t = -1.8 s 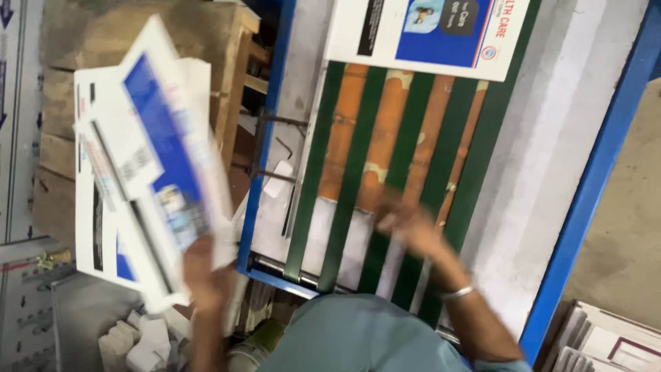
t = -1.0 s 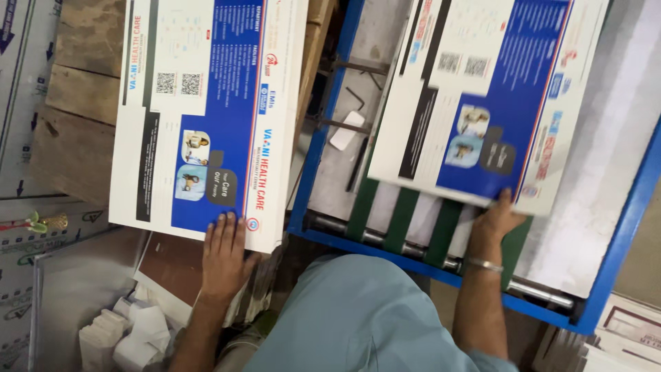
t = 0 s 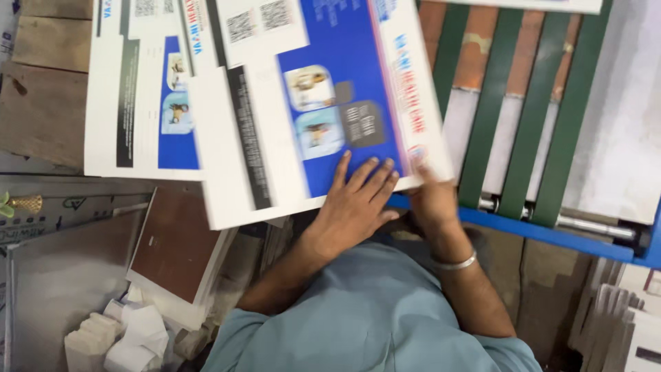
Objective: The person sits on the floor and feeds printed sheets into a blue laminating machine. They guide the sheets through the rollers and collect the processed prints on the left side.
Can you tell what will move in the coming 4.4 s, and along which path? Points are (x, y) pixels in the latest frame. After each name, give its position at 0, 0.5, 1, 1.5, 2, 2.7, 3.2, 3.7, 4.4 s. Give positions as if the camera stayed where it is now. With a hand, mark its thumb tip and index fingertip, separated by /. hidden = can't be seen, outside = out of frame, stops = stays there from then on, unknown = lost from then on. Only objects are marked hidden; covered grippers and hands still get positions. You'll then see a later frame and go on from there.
printed health care sheet: (315, 88) (486, 104) (496, 71) (505, 115) (505, 115) hidden hidden hidden hidden
printed health care sheet: (139, 88) (139, 88) (139, 88) (175, 125) (370, 125) (478, 113) (489, 76) (499, 67) hidden
printed health care sheet: hidden hidden hidden (167, 147) (167, 147) (167, 147) (202, 110) (216, 104) (472, 124)
left hand: (389, 211)/(389, 172) (269, 183)/(256, 147) (267, 185)/(266, 155) (222, 163)/(217, 139) (339, 213)/(323, 171) (270, 172)/(257, 153) (263, 175)/(260, 151) (252, 166)/(257, 131) (274, 174)/(254, 142)
right hand: (420, 160)/(418, 145) (545, 192)/(563, 180) (557, 132)/(552, 127) (462, 180)/(453, 169) (475, 171)/(480, 161) (529, 212)/(544, 200) (533, 154)/(529, 150) (449, 172)/(441, 155) (546, 184)/(567, 173)

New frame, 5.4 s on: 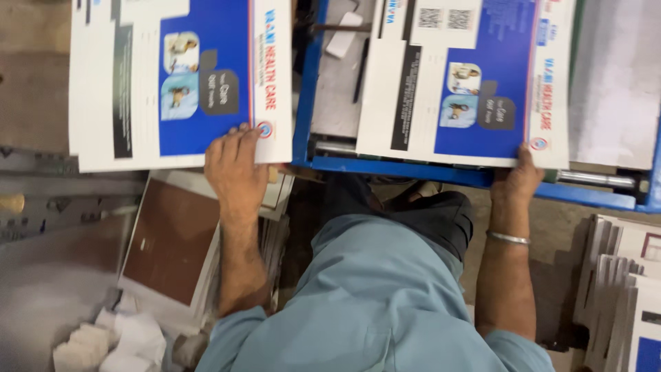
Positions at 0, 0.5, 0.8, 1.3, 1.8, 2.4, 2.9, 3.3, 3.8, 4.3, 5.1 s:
printed health care sheet: (467, 67) (578, 30) (578, 30) (578, 30) hidden hidden hidden hidden hidden hidden hidden
printed health care sheet: (184, 72) (185, 39) (292, 76) (453, 85) (463, 102) (457, 77) (441, 66) (441, 66) hidden hidden hidden
printed health care sheet: hidden (179, 82) (179, 82) (179, 82) (179, 82) (179, 82) (155, 107) (323, 104) (486, 76) (462, 100) (467, 54)
left hand: (261, 154)/(257, 129) (235, 132)/(232, 108) (385, 185)/(379, 150) (278, 150)/(257, 114) (265, 148)/(254, 121) (264, 144)/(256, 127) (244, 140)/(237, 112) (374, 199)/(363, 153) (258, 149)/(250, 122) (257, 146)/(254, 126) (258, 153)/(242, 126)
right hand: (525, 143)/(526, 135) (478, 151)/(468, 143) (388, 171)/(375, 155) (533, 151)/(543, 139) (531, 220)/(539, 206) (531, 153)/(529, 142) (479, 159)/(468, 149) (438, 147)/(436, 143) (560, 175)/(569, 160) (521, 216)/(530, 202) (521, 168)/(512, 163)

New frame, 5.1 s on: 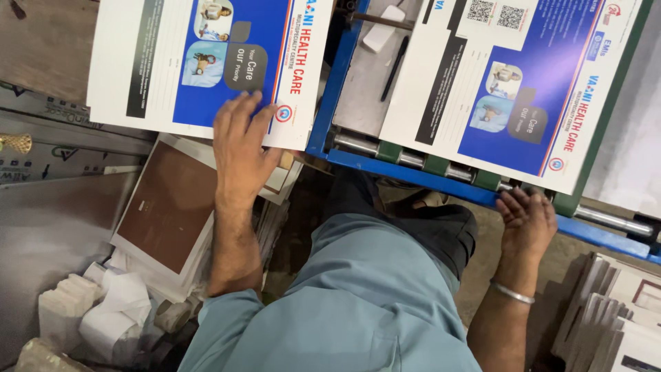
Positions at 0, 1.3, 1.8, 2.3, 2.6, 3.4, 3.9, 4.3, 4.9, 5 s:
printed health care sheet: (207, 62) (511, 102) (510, 112) (519, 88) (602, 28) (602, 28) (602, 28) hidden hidden hidden
printed health care sheet: hidden (208, 58) (208, 58) (208, 58) (193, 54) (456, 86) (511, 111) (519, 100) (564, 61) (564, 61)
printed health care sheet: hidden hidden hidden hidden hidden (208, 50) (208, 50) (208, 50) (193, 38) (178, 40)
left hand: (285, 137)/(275, 107) (286, 134)/(280, 104) (284, 133)/(282, 104) (285, 123)/(281, 103) (261, 113)/(263, 92) (318, 138)/(296, 95) (287, 121)/(285, 97) (287, 119)/(286, 99) (250, 114)/(254, 87) (236, 103)/(237, 76)
right hand: (540, 195)/(531, 189) (572, 215)/(583, 205) (545, 238)/(557, 228) (558, 176)/(554, 168) (513, 189)/(505, 180) (552, 176)/(563, 160) (557, 229)/(569, 217) (550, 221)/(562, 208) (525, 186)/(516, 179) (507, 183)/(499, 175)

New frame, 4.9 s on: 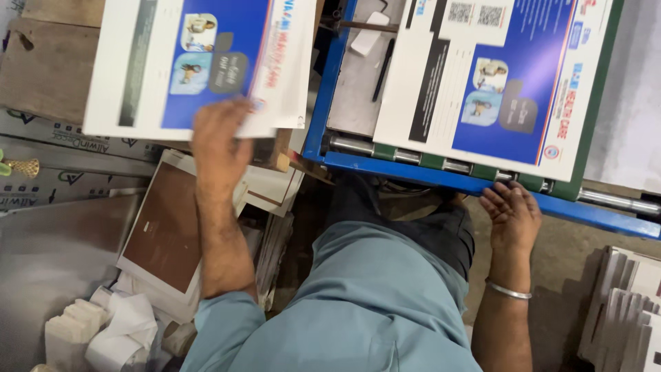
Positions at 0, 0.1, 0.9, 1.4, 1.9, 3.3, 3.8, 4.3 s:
printed health care sheet: (191, 62) (178, 64) (460, 90) (491, 112) (488, 109) outside stops
printed health care sheet: (294, 88) (294, 88) (294, 88) (205, 68) (224, 13) outside outside outside
left hand: (245, 129)/(247, 104) (231, 119)/(230, 94) (299, 134)/(279, 96) (267, 131)/(271, 103) (268, 104)/(265, 67) (279, 47)/outside (283, 36)/outside (272, 56)/outside
right hand: (520, 188)/(512, 182) (501, 186)/(494, 179) (545, 177)/(562, 159) (550, 229)/(562, 214) (555, 228)/(565, 219) outside unknown

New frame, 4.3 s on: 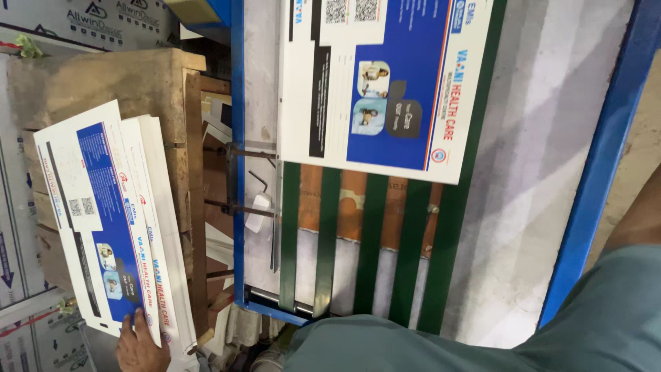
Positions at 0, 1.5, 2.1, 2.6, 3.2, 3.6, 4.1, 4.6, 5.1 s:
printed health care sheet: (91, 222) (345, 186) (370, 189) (285, 336) hidden hidden hidden hidden hidden
printed health care sheet: (151, 232) (151, 232) (151, 232) (180, 275) (351, 300) (322, 321) outside outside hidden
printed health care sheet: hidden hidden hidden (100, 362) (100, 362) (100, 362) outside (207, 350) (374, 293)
left hand: (166, 321)/(134, 288) (179, 356)/(169, 338) (179, 368)/(166, 355) outside/(207, 371) (197, 366)/(174, 359) (188, 369)/(172, 365) outside/(143, 371) outside (193, 363)/(174, 358)

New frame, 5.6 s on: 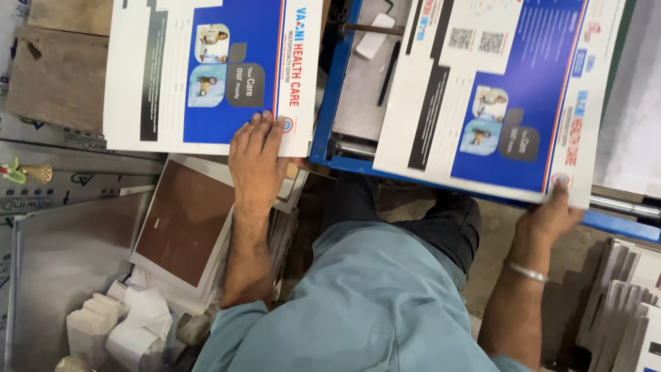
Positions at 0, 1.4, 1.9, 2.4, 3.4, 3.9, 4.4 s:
printed health care sheet: (501, 83) (571, 24) hidden hidden hidden hidden hidden
printed health care sheet: (212, 67) (392, 88) (524, 58) (487, 94) (477, 52) (477, 52) hidden
printed health care sheet: hidden (184, 68) (184, 68) (184, 68) (151, 96) (373, 91) (530, 66)
left hand: (290, 150)/(281, 119) (336, 170)/(317, 124) (289, 144)/(283, 116) (285, 138)/(278, 111) (255, 129)/(257, 101) (350, 167)/(331, 115) (292, 135)/(285, 106)
right hand: (562, 179)/(571, 171) (506, 144)/(509, 131) (602, 142)/(613, 131) (543, 217)/(553, 204) (487, 162)/(478, 151) (495, 145)/(508, 119) (587, 173)/(612, 162)

